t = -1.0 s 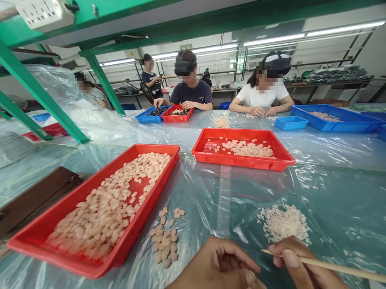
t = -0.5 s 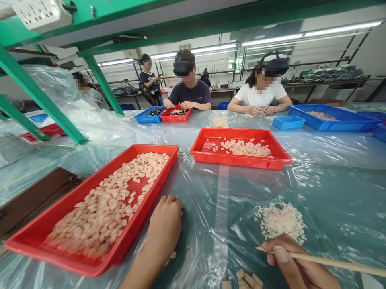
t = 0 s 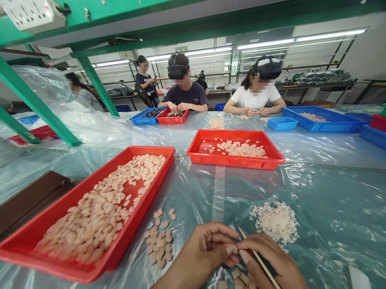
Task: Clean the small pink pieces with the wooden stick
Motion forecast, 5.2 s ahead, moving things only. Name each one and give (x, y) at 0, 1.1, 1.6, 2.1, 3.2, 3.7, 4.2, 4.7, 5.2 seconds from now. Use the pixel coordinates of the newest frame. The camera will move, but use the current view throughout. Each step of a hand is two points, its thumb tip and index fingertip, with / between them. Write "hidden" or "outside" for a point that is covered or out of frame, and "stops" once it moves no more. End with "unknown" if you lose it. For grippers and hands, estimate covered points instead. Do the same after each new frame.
wooden stick: (262, 263) (312, 265) (309, 240) (295, 241) (291, 252) (316, 238) (345, 222) (318, 206) (308, 203)
small pink piece: (233, 250) (230, 248) (233, 259) hidden hidden (235, 258) (251, 280) hidden hidden
left hand: (242, 244)/(239, 239) (230, 247)/(237, 250) (228, 266)/(240, 261) (229, 268)/(238, 258) (227, 270)/(237, 255) (235, 264)/(249, 257) (253, 273)/(250, 266) outside/(259, 268) outside/(270, 288)
right hand: (245, 247)/(240, 256) (278, 225)/(273, 224) (252, 249)/(251, 270) (240, 252)/(244, 276) (237, 254)/(241, 279) unknown

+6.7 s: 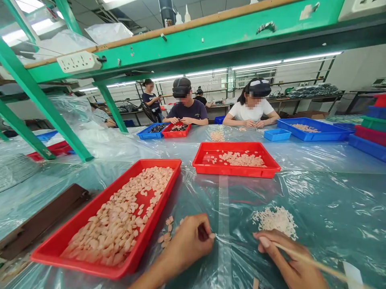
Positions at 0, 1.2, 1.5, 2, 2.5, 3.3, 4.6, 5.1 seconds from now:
wooden stick: (314, 262) (281, 267) (308, 255) (301, 233) (289, 239) (293, 239) (308, 232) (287, 245)
small pink piece: (212, 236) (243, 252) (247, 262) (249, 262) (246, 263) (244, 261) hidden hidden
small pink piece: (184, 218) (184, 218) (184, 218) (184, 218) (184, 218) (184, 218) (184, 218) (205, 226)
left hand: (209, 238)/(209, 241) (244, 255)/(245, 249) (243, 266)/(253, 271) (245, 267)/(249, 279) (243, 268)/(247, 278) (243, 265)/(244, 278) (265, 272)/(268, 283) (189, 221)/(192, 220)
right hand: (264, 242)/(255, 245) (264, 249)/(260, 257) (282, 223)/(277, 218) (252, 250)/(251, 268) (250, 251)/(249, 270) (245, 253)/(248, 274) (261, 239)/(258, 249) unknown

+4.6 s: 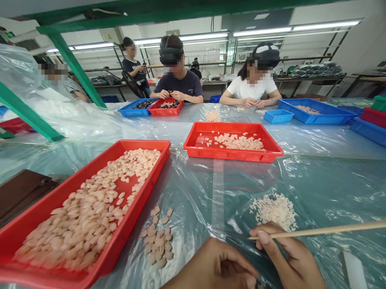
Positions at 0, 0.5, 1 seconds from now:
wooden stick: (320, 231) (292, 244) (267, 256)
small pink piece: (169, 212) (194, 223) (232, 241)
left hand: (269, 283)/(267, 285) (176, 213)/(180, 210) (239, 242)/(240, 240)

